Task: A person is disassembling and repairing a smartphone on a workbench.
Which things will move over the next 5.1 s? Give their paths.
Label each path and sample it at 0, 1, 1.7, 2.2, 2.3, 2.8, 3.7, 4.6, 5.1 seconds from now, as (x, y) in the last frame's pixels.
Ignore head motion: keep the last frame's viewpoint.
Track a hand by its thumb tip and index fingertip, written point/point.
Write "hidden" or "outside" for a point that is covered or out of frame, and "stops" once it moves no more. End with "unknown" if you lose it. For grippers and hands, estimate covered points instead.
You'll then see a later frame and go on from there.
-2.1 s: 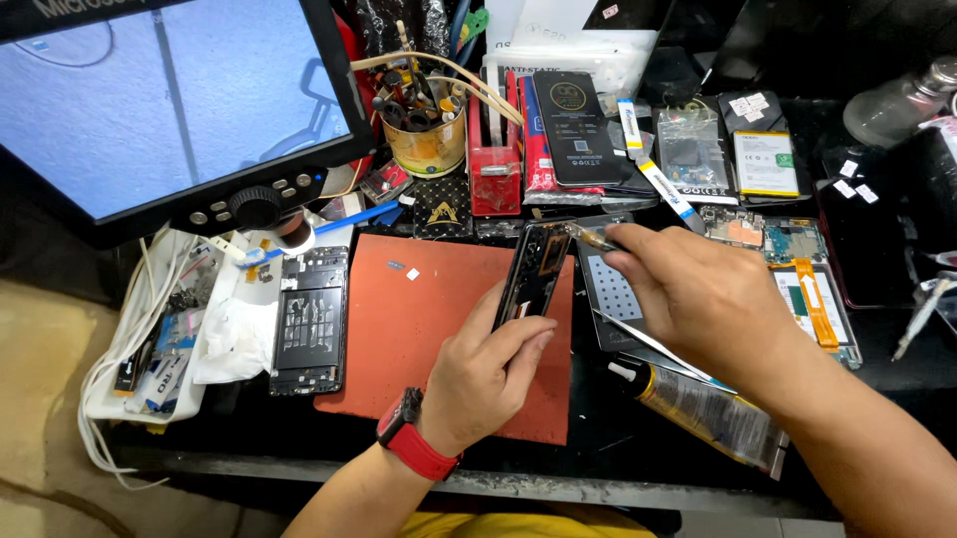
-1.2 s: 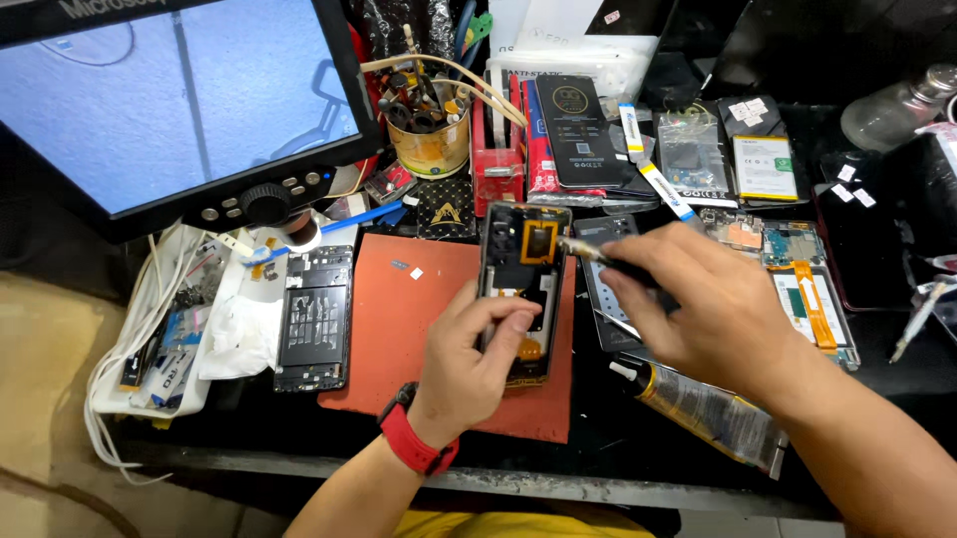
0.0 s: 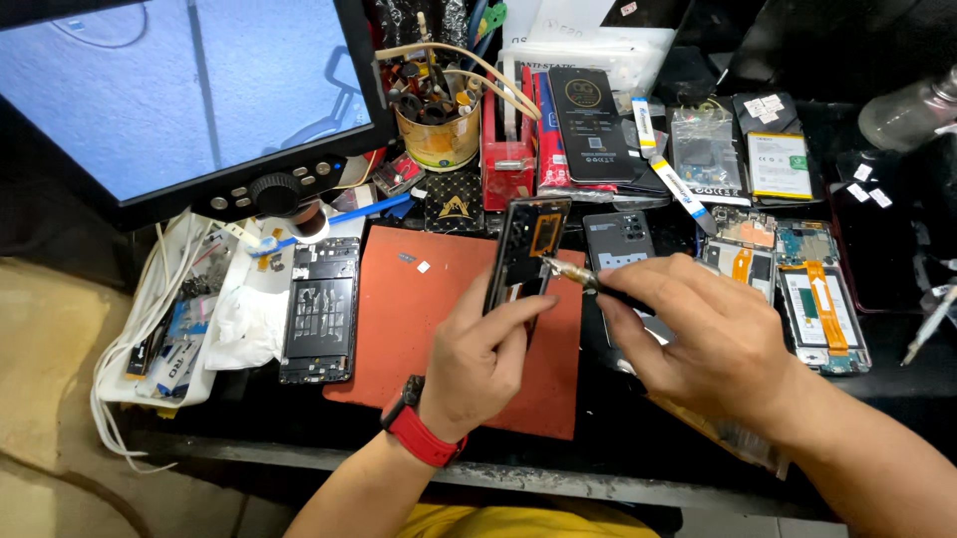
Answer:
opened smartphone with orange coil and flex cable: (523, 272) (543, 282) (543, 283) (549, 280) (544, 286) (516, 284) (508, 280) (530, 281) (535, 277)
craft knife with dark handle: (604, 288) (628, 262) (627, 259) (618, 263) (597, 272) (559, 308) (564, 310) (646, 241) (637, 239)
left hand: (511, 313)/(550, 298) (529, 327)/(570, 320) (539, 324)/(574, 322) (528, 325)/(569, 312) (531, 315)/(561, 305) (516, 298)/(521, 297) (500, 294)/(520, 286) (516, 323)/(550, 314) (518, 329)/(559, 323)
right hand: (604, 300)/(605, 278) (625, 278)/(630, 216) (631, 269)/(626, 215) (611, 277)/(609, 245) (607, 287)/(589, 265) (571, 320)/(545, 305) (573, 322)/(554, 300) (645, 245)/(638, 237) (657, 245)/(642, 201)

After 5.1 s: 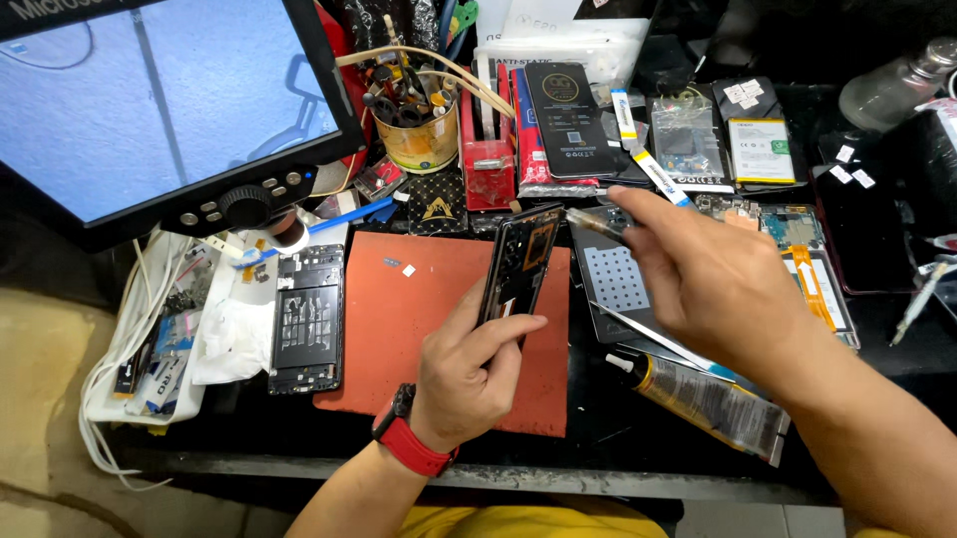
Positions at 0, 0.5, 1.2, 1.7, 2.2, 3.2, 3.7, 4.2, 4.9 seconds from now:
opened smartphone with orange coil and flex cable: (516, 278) (520, 278) (518, 281) (515, 284) (492, 287) (488, 282) (418, 249) (408, 245) (431, 245)
craft knife with dark handle: (616, 235) (624, 242) (623, 235) (624, 237) (547, 308) (545, 314) (554, 306) stops
left hand: (502, 330)/(541, 323) (505, 333)/(544, 325) (505, 329)/(542, 320) (501, 323)/(534, 310) (493, 305)/(500, 298) (489, 302)/(498, 296) (425, 294)/(412, 231) (415, 301)/(397, 233) (439, 309)/(427, 239)
right hand: (636, 240)/(618, 196) (625, 250)/(613, 195) (615, 248)/(613, 202) (612, 250)/(612, 217) (557, 321)/(539, 309) (552, 328)/(539, 310) (566, 319)/(550, 313) (555, 317)/(547, 307) (558, 318)/(539, 276)

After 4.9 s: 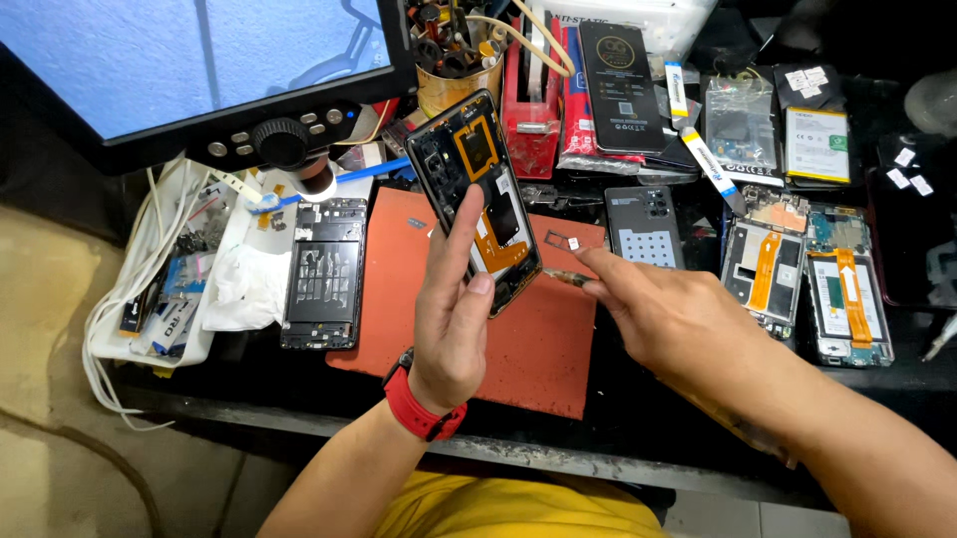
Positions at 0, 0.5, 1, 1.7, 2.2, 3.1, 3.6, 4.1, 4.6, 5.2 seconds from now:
opened smartphone with orange coil and flex cable: (478, 205) (486, 210) (486, 211) (474, 210) (531, 244) (523, 244) (526, 243) (522, 243) (520, 239) (499, 215)
craft knife with dark handle: (595, 285) (592, 292) (593, 290) (596, 290) (610, 288) (601, 293) (601, 289) (597, 293) (597, 294) (568, 324)
left hand: (481, 276)/(473, 198) (482, 274)/(481, 200) (480, 271)/(480, 198) (476, 269)/(461, 192) (541, 281)/(547, 277) (530, 275)/(542, 271) (532, 280)/(546, 272) (525, 275)/(534, 274) (520, 275)/(534, 264) (483, 275)/(488, 198)
right hand: (596, 298)/(582, 251) (589, 303)/(571, 265) (586, 305)/(580, 259) (595, 298)/(581, 280) (611, 308)/(602, 279) (597, 308)/(592, 280) (603, 307)/(595, 279) (601, 308)/(589, 286) (592, 309)/(591, 280) (572, 336)/(552, 317)

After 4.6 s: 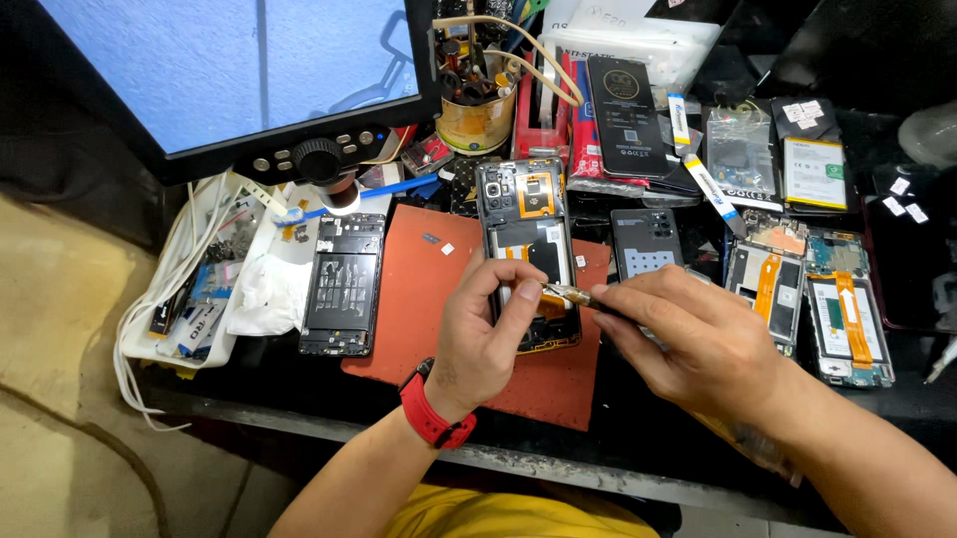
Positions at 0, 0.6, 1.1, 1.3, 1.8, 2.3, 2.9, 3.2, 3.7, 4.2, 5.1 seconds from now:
opened smartphone with orange coil and flex cable: (529, 254) (510, 231) (525, 232) (527, 237) (538, 235) (509, 232) (534, 263) (531, 261) (528, 258) (527, 257) (497, 232)
craft knife with dark handle: (601, 305) (573, 334) (579, 335) (576, 338) (576, 335) (578, 332) (596, 303) (593, 306) (597, 310) (594, 309) (576, 339)
left hand: (529, 287)/(542, 278) (495, 285)/(501, 215) (496, 298)/(519, 224) (501, 294)/(524, 222) (503, 300)/(531, 224) (484, 288)/(495, 217) (533, 286)/(540, 288) (529, 285)/(534, 289) (523, 284)/(534, 288) (524, 285)/(535, 289) (476, 275)/(486, 209)
right hand: (596, 319)/(596, 291) (577, 345)/(559, 327) (568, 355)/(555, 311) (584, 346)/(555, 310) (580, 353)/(549, 314) (576, 349)/(560, 315) (596, 316)/(586, 297) (588, 314)/(585, 291) (590, 321)/(591, 298) (591, 320)/(589, 300) (581, 352)/(570, 339)

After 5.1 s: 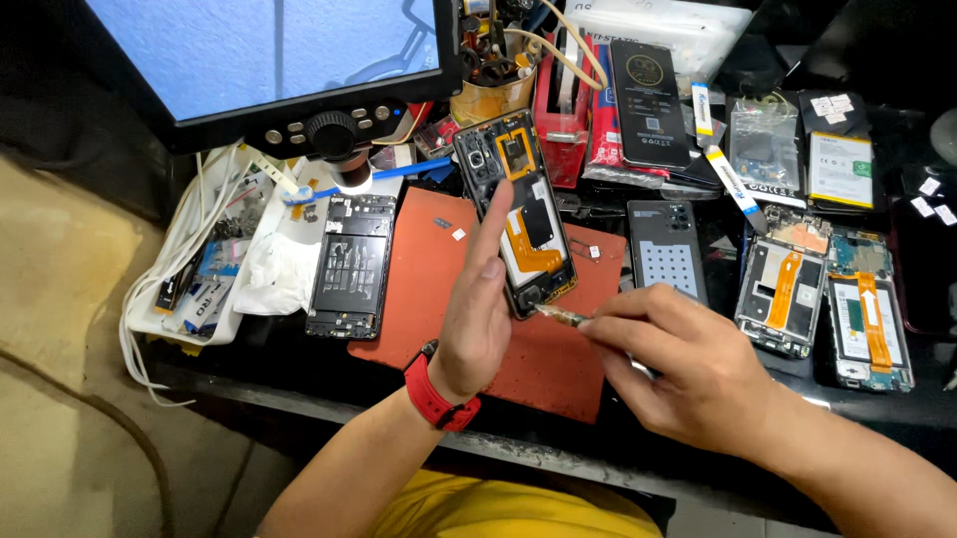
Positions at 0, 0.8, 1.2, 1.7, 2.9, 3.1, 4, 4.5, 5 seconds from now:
opened smartphone with orange coil and flex cable: (517, 214) (520, 207) (520, 208) (520, 206) (547, 243) stops
craft knife with dark handle: (595, 327) (581, 331) (586, 334) (580, 331) (620, 293) stops
left hand: (494, 258)/(506, 191) (501, 270)/(519, 195) (501, 272)/(519, 197) (498, 270)/(516, 196) (547, 269)/(560, 266) (548, 268)/(557, 273) (531, 257)/(548, 268) stops
right hand: (600, 342)/(589, 327) (582, 344)/(569, 304) (582, 354)/(563, 302) (591, 343)/(566, 305) (615, 307)/(610, 284) (618, 310)/(606, 294) (610, 308)/(616, 291) stops

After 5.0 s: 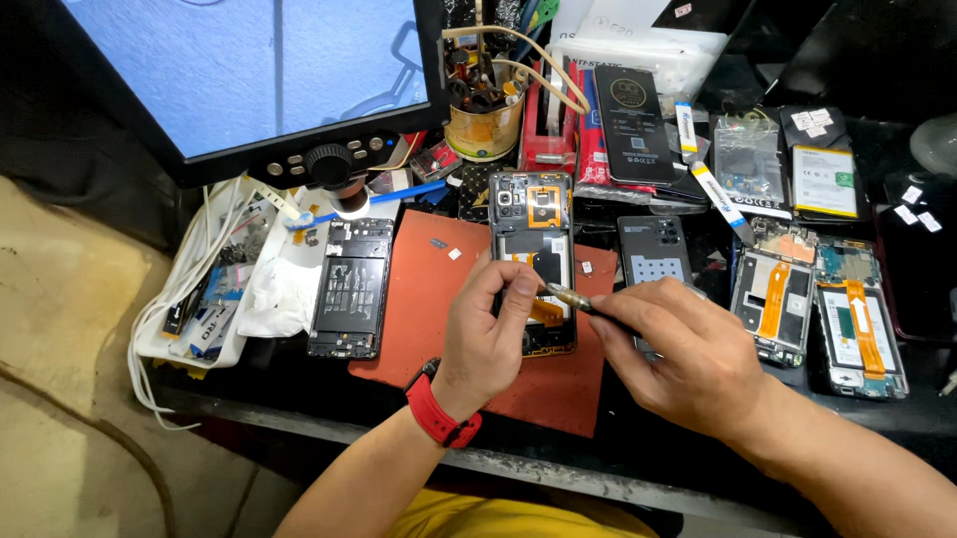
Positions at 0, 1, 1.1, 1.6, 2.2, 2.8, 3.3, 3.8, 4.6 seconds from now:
opened smartphone with orange coil and flex cable: (532, 263) (492, 234) (496, 235) (541, 264) (556, 267) (573, 279) (590, 307) stops
craft knife with dark handle: (601, 312) (616, 310) (620, 302) (653, 269) (653, 257) (665, 288) stops
left hand: (527, 278)/(540, 286) (478, 269)/(480, 212) (479, 270)/(483, 213) (526, 289)/(472, 210) (539, 297)/(521, 222) (554, 307)/(529, 224) (536, 295)/(526, 252) (529, 289)/(530, 258) (535, 289)/(519, 243)
right hand: (596, 319)/(600, 304) (614, 318)/(607, 306) (621, 312)/(615, 299) (658, 281)/(662, 259) (662, 267)/(642, 232) (617, 285)/(613, 255) (626, 284)/(617, 292) stops

